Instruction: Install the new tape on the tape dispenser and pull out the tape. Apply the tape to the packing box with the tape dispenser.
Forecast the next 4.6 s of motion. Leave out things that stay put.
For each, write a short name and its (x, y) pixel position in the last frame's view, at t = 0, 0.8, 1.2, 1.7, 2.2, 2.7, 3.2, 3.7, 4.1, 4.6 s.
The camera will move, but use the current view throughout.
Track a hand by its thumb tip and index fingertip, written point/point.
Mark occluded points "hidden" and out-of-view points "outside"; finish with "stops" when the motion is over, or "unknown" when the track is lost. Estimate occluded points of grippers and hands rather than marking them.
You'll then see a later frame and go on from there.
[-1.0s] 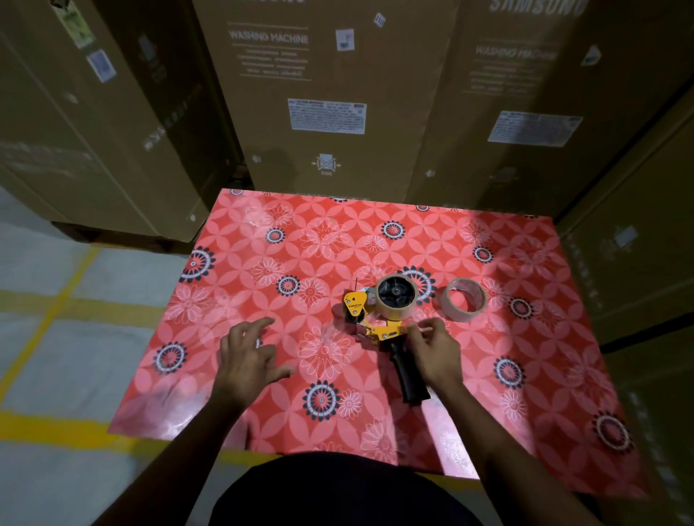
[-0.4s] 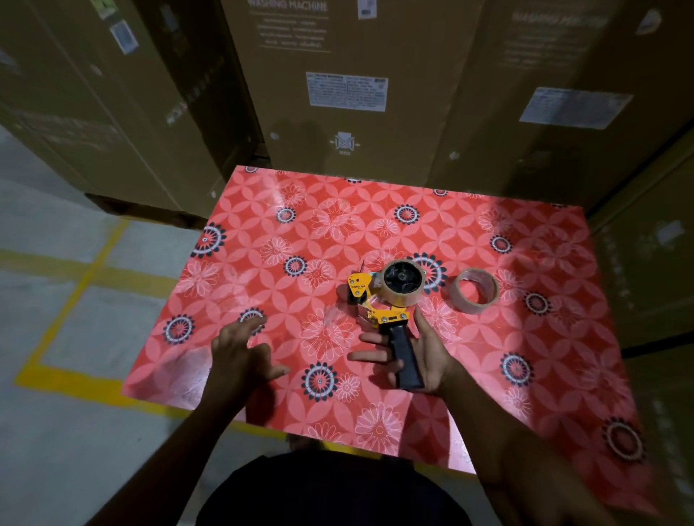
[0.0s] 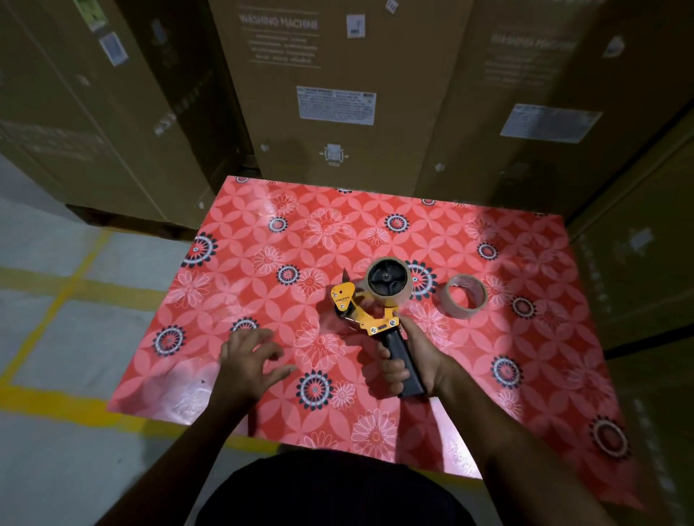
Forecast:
yellow and black tape dispenser with tape roll: (380, 320) (403, 292) (409, 293) (395, 296) (362, 299) (325, 301) (297, 304) (310, 312) (344, 320) (376, 328)
left hand: (295, 367)/(278, 363) (330, 298)/(339, 314) (323, 302)/(326, 297) (301, 308)/(307, 309) (269, 310)/(263, 297) (215, 307)/(191, 298) (215, 304)/(191, 289) (234, 324)/(230, 295) (267, 336)/(259, 303) (315, 357)/(308, 319)
right hand: (388, 315)/(387, 353) (415, 285)/(415, 334) (423, 286)/(421, 334) (408, 289)/(410, 336) (374, 298)/(383, 341) (338, 298)/(355, 335) (303, 303)/(326, 336) (322, 308)/(343, 340) (353, 315)/(373, 352) (387, 326)/(410, 360)

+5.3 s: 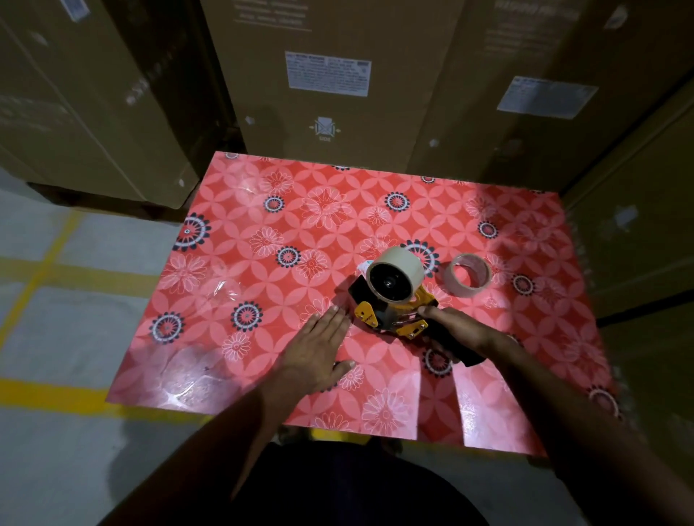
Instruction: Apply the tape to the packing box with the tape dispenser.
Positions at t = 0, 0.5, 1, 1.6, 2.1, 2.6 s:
yellow and black tape dispenser with tape roll: (402, 313) (389, 315) (382, 273) (392, 291) (381, 265) (381, 273)
left hand: (354, 357)/(346, 314) (301, 348)/(283, 300) (302, 363)/(283, 301) (303, 361)/(283, 297) stops
right hand: (414, 308)/(425, 343) (399, 339)/(409, 299) (389, 285)/(408, 252) (398, 290)/(374, 313) (389, 263)/(368, 290) (378, 291)/(373, 305)

